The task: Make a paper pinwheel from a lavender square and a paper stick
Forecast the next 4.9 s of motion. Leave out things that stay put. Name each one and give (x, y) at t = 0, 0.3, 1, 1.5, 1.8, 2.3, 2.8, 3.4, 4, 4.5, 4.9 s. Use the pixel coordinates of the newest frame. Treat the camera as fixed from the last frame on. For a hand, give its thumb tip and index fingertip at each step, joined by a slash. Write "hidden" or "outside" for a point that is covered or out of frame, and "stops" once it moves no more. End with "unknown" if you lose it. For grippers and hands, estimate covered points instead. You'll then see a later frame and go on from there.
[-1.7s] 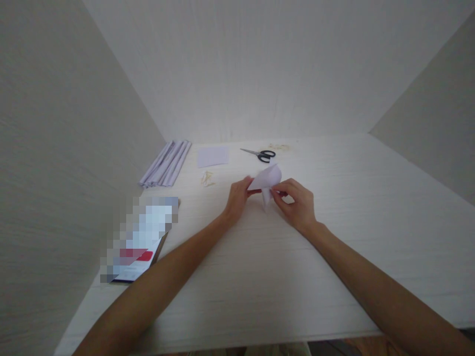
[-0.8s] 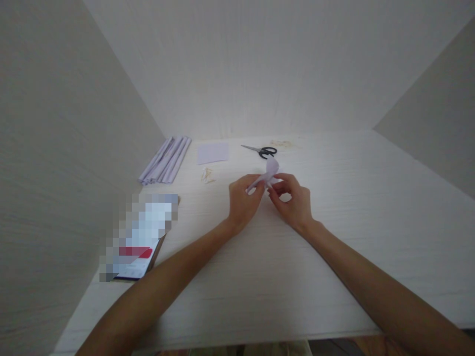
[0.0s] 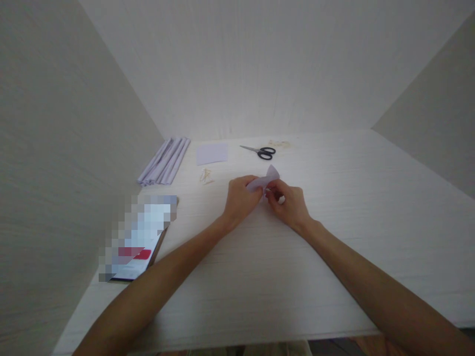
left hand: (260, 188)/(267, 187) (262, 189)/(263, 188) (251, 179)/(256, 174) (254, 181)/(260, 179) (256, 179)/(259, 177) (257, 181)/(260, 177) (259, 183)/(262, 176) (259, 181)/(265, 177) (257, 182)/(264, 176) (258, 182)/(257, 171) (258, 181)/(252, 193)

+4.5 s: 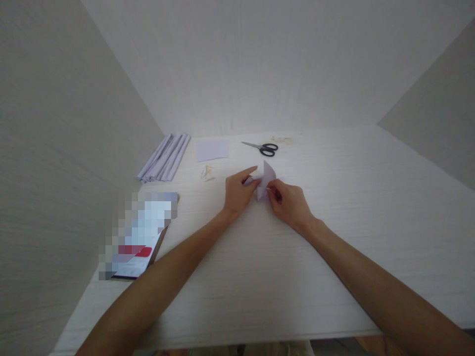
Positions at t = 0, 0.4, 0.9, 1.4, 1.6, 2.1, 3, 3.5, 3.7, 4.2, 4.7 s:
left hand: (260, 180)/(259, 168) (261, 179)/(254, 191) (263, 181)/(258, 185) (265, 181)/(256, 185) (267, 182)/(256, 187) (265, 180)/(263, 180) (266, 182)/(265, 183) (263, 184)/(268, 181) (261, 188)/(269, 179) (265, 190)/(272, 177) (261, 187)/(266, 190)
right hand: (270, 191)/(266, 191) (270, 191)/(267, 190) (269, 192)/(267, 192) (270, 191)/(266, 190) (270, 191)/(266, 189) (271, 190)/(268, 190) (272, 188)/(269, 188) (274, 187)/(268, 187) (276, 185)/(269, 185) (279, 183)/(274, 183) (273, 189)/(269, 186)

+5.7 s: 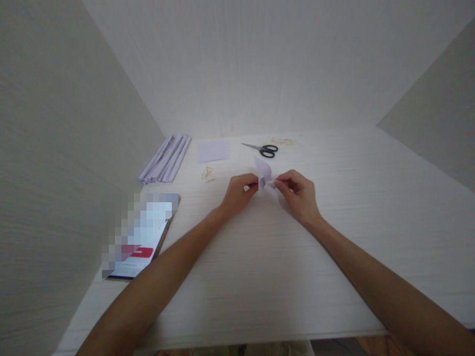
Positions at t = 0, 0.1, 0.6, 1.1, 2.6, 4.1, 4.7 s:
right hand: (276, 182)/(276, 183) (277, 182)/(276, 184) (277, 183)/(276, 187) (272, 187)/(272, 191) (272, 185)/(274, 187) (269, 187)/(279, 168) (289, 170)/(288, 164)

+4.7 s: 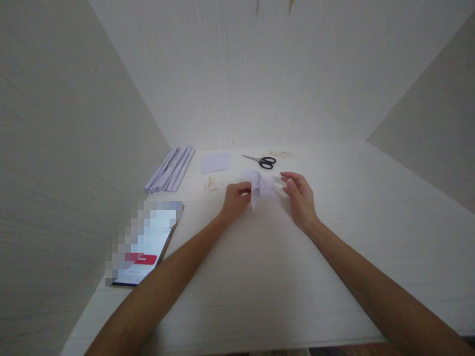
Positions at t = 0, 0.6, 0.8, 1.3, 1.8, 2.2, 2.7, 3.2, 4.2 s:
lavender paper pinwheel head: (259, 187) (265, 189) (263, 191) (268, 194) (268, 194) (268, 192) (271, 192) (273, 196) (278, 190)
left hand: (261, 191)/(257, 197) (270, 197)/(266, 201) (265, 194)/(265, 198) (270, 199)/(269, 203) (267, 194)/(267, 199) (266, 192)/(263, 197) (265, 192)/(263, 196) (266, 194)/(263, 198) (225, 174)/(225, 176)
right hand: (285, 181)/(285, 175) (270, 196)/(278, 177) (273, 193)/(276, 178) (277, 193)/(273, 178) (282, 192)/(274, 178) (276, 195)/(275, 178) (274, 198)/(274, 181) (272, 200)/(275, 183) (278, 192)/(280, 181)

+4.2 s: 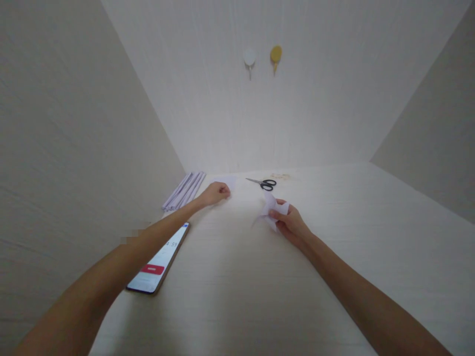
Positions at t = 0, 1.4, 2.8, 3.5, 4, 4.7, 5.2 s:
lavender paper pinwheel head: (271, 211) (271, 210) (281, 205) (281, 206) (279, 206) (275, 204) (270, 207)
right hand: (270, 213)/(274, 202) (270, 210)/(273, 202) (279, 202)/(280, 202) (280, 201)/(281, 202) (278, 202)/(281, 203) (276, 205)/(277, 201) (274, 205)/(270, 202)

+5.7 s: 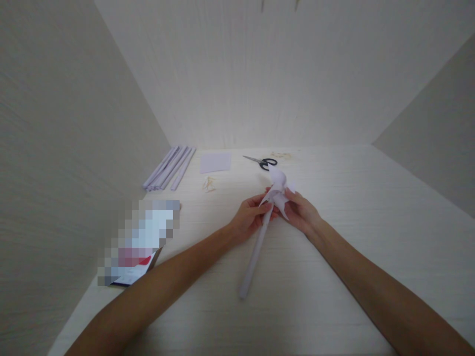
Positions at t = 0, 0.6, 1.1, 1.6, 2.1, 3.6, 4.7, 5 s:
lavender paper pinwheel head: (277, 191) (277, 192) (278, 198) (279, 186) (248, 173) (253, 175) (245, 169) (246, 169)
rolled lavender paper stick: (259, 241) (260, 243) (268, 256) (251, 231) (258, 223) (262, 228) (258, 217) (259, 217)
left hand: (276, 205)/(276, 202) (278, 206)/(277, 205) (287, 214)/(284, 215) (272, 199)/(276, 199) (254, 185)/(258, 187) (262, 188)/(265, 190) (258, 185)/(258, 188) (258, 185)/(259, 188)
right hand: (283, 189)/(277, 189) (281, 190)/(278, 190) (280, 191)/(278, 186) (296, 177)/(275, 181) (263, 203)/(270, 211) (255, 216)/(269, 218) stops

